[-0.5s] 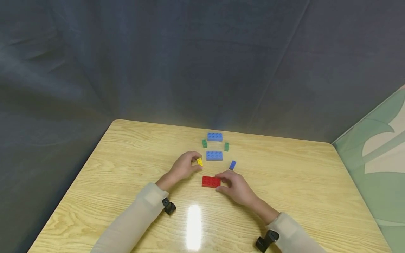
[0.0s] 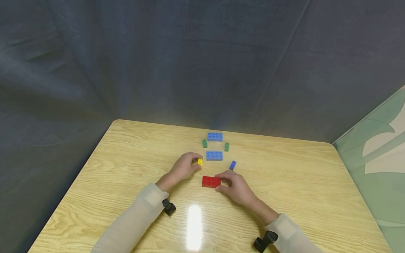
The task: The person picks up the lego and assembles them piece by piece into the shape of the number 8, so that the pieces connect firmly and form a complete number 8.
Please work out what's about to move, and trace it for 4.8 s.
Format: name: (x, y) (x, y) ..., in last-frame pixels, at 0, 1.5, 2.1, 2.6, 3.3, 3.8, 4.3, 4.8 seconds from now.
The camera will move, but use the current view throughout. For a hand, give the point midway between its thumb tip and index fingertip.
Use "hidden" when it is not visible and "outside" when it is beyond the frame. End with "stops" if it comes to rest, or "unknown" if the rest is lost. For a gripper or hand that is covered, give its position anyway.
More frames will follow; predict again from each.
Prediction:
small yellow lego brick: (200, 162) (200, 167) (203, 173) (204, 177) stops
left hand: (206, 162) (207, 167) (210, 174) (212, 177) (212, 178) (212, 179) stops

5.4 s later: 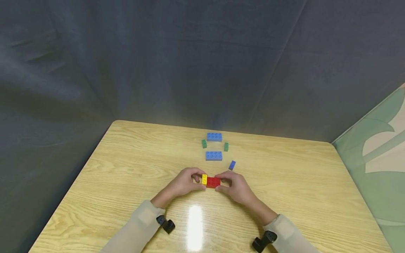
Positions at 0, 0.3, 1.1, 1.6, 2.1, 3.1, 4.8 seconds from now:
right hand: (219, 184) (219, 184) (222, 178) (233, 166) stops

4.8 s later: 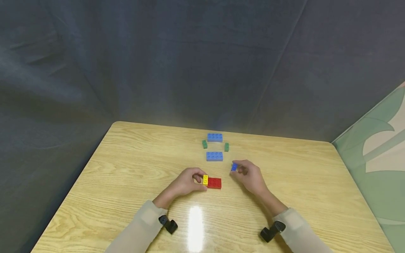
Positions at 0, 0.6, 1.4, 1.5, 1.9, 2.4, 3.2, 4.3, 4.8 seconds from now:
small dark blue lego brick: (234, 167) (230, 172) (223, 177) (222, 177) (221, 179) stops
left hand: (212, 182) (211, 182) (211, 183) (212, 183) (212, 183) (212, 182) (212, 183) (212, 182) (212, 174)
right hand: (237, 168) (232, 172) (225, 178) (224, 179) (222, 180) (221, 182) stops

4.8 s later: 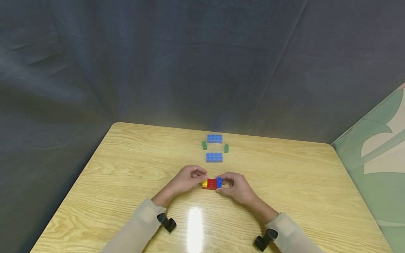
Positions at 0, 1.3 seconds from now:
left hand: (212, 175) (217, 155)

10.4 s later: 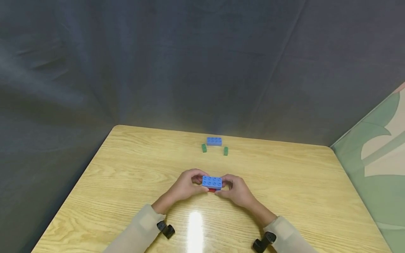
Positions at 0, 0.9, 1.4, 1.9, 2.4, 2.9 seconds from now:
right hand: (220, 188) (220, 188) (220, 187) (227, 174) (234, 158) (234, 147)

